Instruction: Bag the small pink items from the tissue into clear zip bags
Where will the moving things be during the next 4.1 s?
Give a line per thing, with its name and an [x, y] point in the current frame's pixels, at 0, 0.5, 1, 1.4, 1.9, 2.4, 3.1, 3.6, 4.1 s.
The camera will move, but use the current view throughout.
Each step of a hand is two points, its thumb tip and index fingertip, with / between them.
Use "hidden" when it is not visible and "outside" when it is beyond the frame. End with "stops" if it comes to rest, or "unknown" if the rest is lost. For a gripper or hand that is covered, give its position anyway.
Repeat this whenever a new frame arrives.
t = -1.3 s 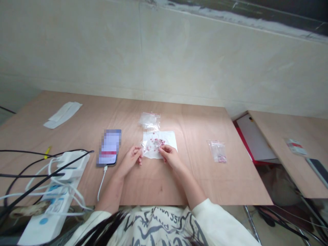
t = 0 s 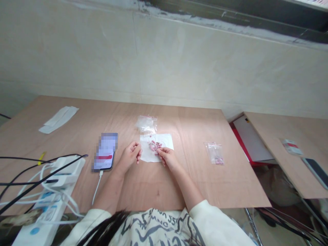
small clear zip bag: [151, 147] [150, 148] [151, 146] [151, 147] [151, 148] [157, 145] [156, 156] [154, 158] [154, 162]
left hand: [144, 146]/[141, 149] [145, 145]/[141, 149] [145, 145]/[142, 149] [147, 146]/[143, 149] [146, 144]/[142, 148] [141, 149]/[140, 147] [151, 149]/[150, 151] [152, 148]/[151, 152] [151, 151]/[149, 155]
right hand: [158, 149]/[159, 153] [158, 149]/[159, 153] [158, 149]/[159, 154] [158, 148]/[160, 154] [158, 148]/[159, 154] [164, 144]/[163, 146] [161, 150]/[162, 153] [157, 148]/[159, 150] [155, 151]/[158, 154]

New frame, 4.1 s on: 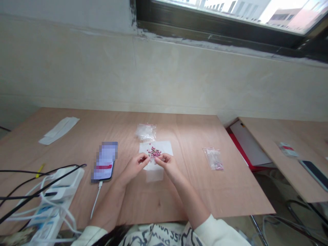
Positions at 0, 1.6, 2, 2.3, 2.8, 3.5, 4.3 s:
small clear zip bag: [215, 159] hidden [159, 164] [153, 156] [152, 166] [155, 166] [148, 155]
left hand: [151, 159]/[150, 163] [140, 163]/[142, 162] [152, 165]/[153, 166] [154, 167]/[154, 169] [150, 163]/[149, 166] [148, 165]/[148, 170] [141, 159]/[138, 160]

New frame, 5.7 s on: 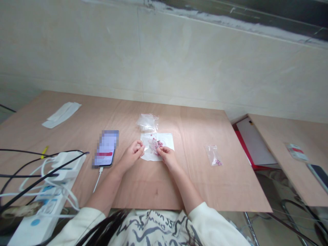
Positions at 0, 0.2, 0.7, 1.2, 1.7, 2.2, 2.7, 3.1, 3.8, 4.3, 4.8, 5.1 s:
small clear zip bag: [152, 146] [153, 147] [155, 157] [156, 157] [154, 160] [154, 160] [155, 158] [146, 122] hidden hidden hidden hidden
small clear zip bag: [214, 155] [214, 155] [214, 155] [214, 155] [214, 155] [214, 155] [214, 155] [217, 156] [159, 163] [157, 152] [151, 164] [154, 157]
left hand: [147, 147]/[144, 148] [144, 149]/[142, 150] [153, 145]/[153, 146] [150, 148]/[149, 151] [148, 148]/[148, 152] [153, 149]/[153, 153] [151, 156]/[152, 152] [143, 124]/[138, 119] [157, 163]/[159, 162] [155, 156]/[152, 159] [150, 160]/[148, 165] [152, 160]/[150, 164]
right hand: [157, 148]/[158, 152] [159, 148]/[159, 152] [163, 149]/[159, 150] [163, 150]/[163, 153] [159, 150]/[160, 153] [155, 149]/[158, 152] [160, 147]/[159, 151] [204, 147]/[209, 144] [163, 160]/[158, 161] [164, 149]/[166, 149] [155, 159]/[156, 165] [153, 159]/[152, 157]

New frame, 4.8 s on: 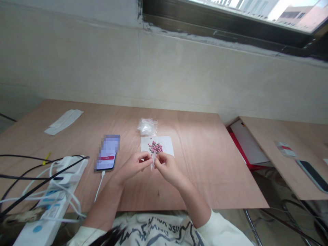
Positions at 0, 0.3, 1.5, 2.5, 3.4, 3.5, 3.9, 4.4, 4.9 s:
small clear zip bag: [153, 162] [156, 156] [148, 150] [152, 148] [156, 158] [157, 160] [156, 159] [158, 164] [155, 158]
left hand: [151, 159]/[150, 164] [153, 159]/[152, 163] [142, 151]/[141, 151] [148, 147]/[146, 148] [153, 149]/[153, 151] [152, 151]/[152, 153] [151, 151]/[150, 154] [154, 154]/[154, 158] [150, 150]/[150, 154]
right hand: [156, 159]/[158, 165] [154, 159]/[153, 158] [156, 153]/[157, 156] [157, 151]/[158, 156] [163, 150]/[163, 152] [164, 151]/[164, 154] [163, 151]/[164, 155] [159, 152]/[161, 156] [157, 150]/[158, 153]

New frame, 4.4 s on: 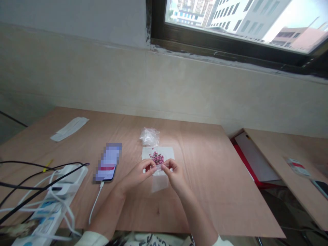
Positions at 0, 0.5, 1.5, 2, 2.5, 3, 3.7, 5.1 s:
small clear zip bag: [159, 179] [157, 172] hidden hidden hidden hidden hidden hidden
left hand: [156, 167]/[155, 170] [151, 162]/[151, 166] [137, 178]/[137, 184] [136, 181]/[136, 183] [136, 181]/[136, 183] [137, 181]/[135, 184] [136, 180]/[136, 182] [136, 179]/[136, 185]
right hand: [161, 165]/[163, 168] [159, 162]/[160, 165] [194, 173]/[191, 178] [194, 178]/[192, 181] [194, 178]/[192, 182] [192, 181]/[190, 185] [192, 180]/[192, 186] [172, 133]/[171, 132]

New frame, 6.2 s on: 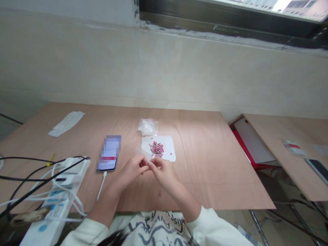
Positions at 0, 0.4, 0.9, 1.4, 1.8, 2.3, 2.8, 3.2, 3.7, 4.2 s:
small clear zip bag: [143, 155] [149, 155] [147, 150] [148, 156] [145, 152] [146, 157] [147, 154] [150, 154] stops
left hand: [151, 165]/[146, 169] [151, 160]/[152, 162] [151, 159]/[148, 163] [148, 161]/[147, 164] [143, 157]/[145, 151] [145, 165]/[149, 157] [148, 161]/[147, 150] [152, 159]/[150, 151] stops
right hand: [148, 162]/[148, 167] [151, 158]/[152, 161] [149, 156]/[150, 159] [152, 159]/[151, 163] [150, 158]/[149, 163] [151, 159]/[152, 164] [172, 152]/[170, 151] [159, 152]/[158, 150] [162, 154]/[161, 154] [163, 157]/[161, 158]

